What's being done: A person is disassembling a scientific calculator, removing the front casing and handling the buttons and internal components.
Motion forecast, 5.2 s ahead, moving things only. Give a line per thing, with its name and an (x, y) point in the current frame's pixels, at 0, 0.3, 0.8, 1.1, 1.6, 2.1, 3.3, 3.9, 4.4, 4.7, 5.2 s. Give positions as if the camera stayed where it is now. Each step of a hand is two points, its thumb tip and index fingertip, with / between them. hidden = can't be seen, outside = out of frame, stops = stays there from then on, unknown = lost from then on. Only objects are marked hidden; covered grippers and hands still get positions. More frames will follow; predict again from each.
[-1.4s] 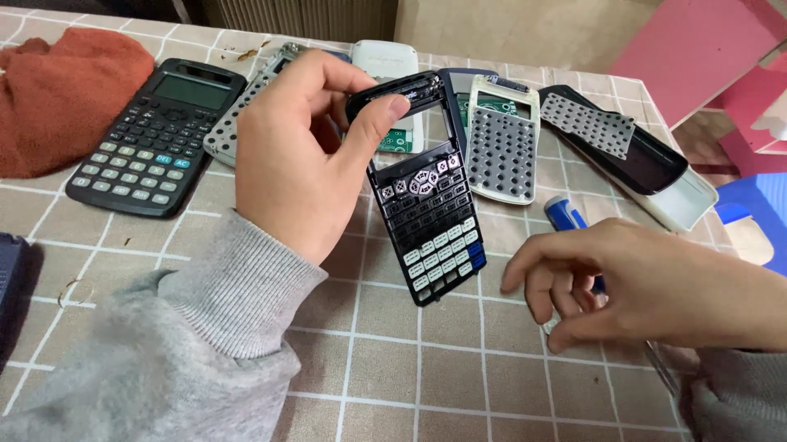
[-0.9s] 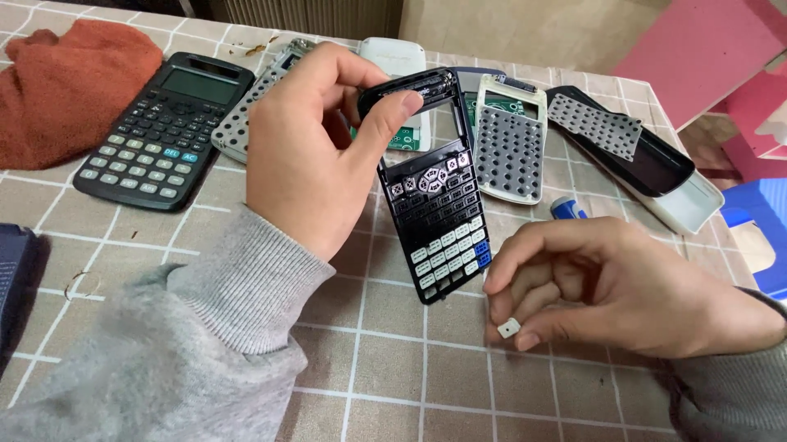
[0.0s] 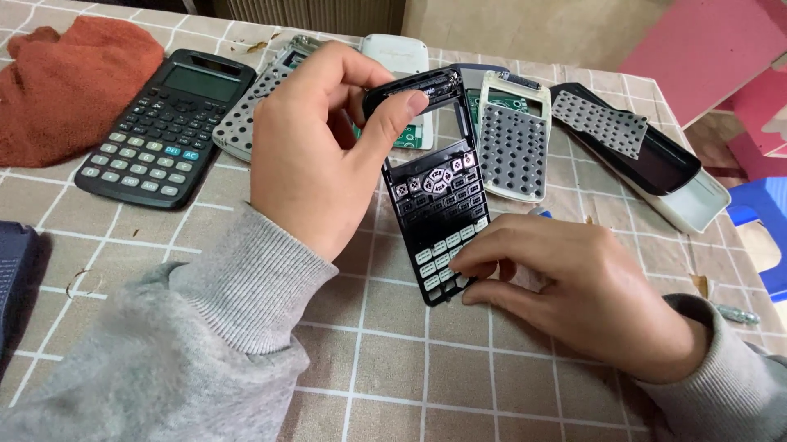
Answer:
small white calculator key: hidden hidden hidden hidden hidden (553, 326) (499, 274) (512, 249) (448, 292) stops
right hand: (458, 299)/(459, 273) (458, 289)/(453, 275) (456, 281)/(450, 274) (455, 278)/(454, 269) (468, 285)/(466, 263) (556, 338)/(517, 293) (510, 273)/(487, 238) (528, 248)/(500, 200) (451, 302)/(451, 287) (451, 306)/(445, 282) (449, 294)/(438, 283)

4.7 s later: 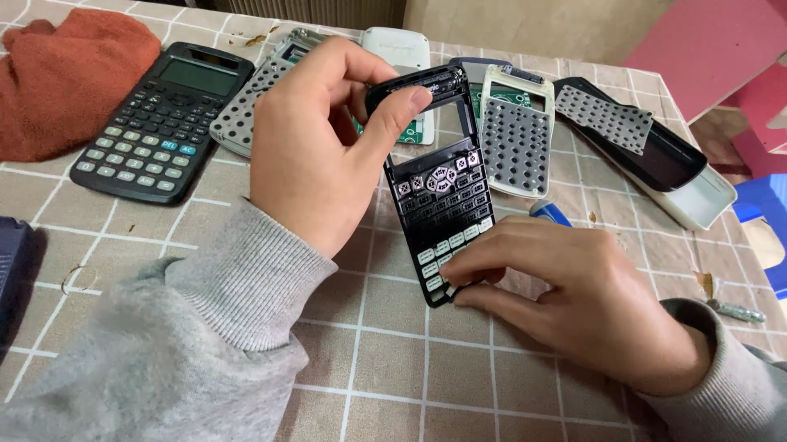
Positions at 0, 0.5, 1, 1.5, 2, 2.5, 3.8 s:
black calculator front casing: (439, 192) (440, 191) (442, 193) (444, 195) (448, 204) (446, 234) (441, 261)
small white calculator key: hidden hidden hidden (467, 284) (460, 303) (455, 332) (467, 344)
small white calculator key: (450, 291) (450, 288) (451, 290) (452, 291) (442, 307) (437, 335) (449, 350)
left hand: (427, 90)/(391, 96) (427, 89)/(393, 101) (429, 89)/(395, 99) (431, 91)/(405, 99) (443, 96)/(422, 99) (442, 127)/(421, 135) (419, 173)/(390, 170)
right hand: (452, 303)/(446, 279) (450, 291)/(438, 280) (454, 288)/(428, 263) (543, 188)/(547, 160) (499, 232)/(500, 196) (490, 259)/(496, 212) (492, 278)/(470, 230)

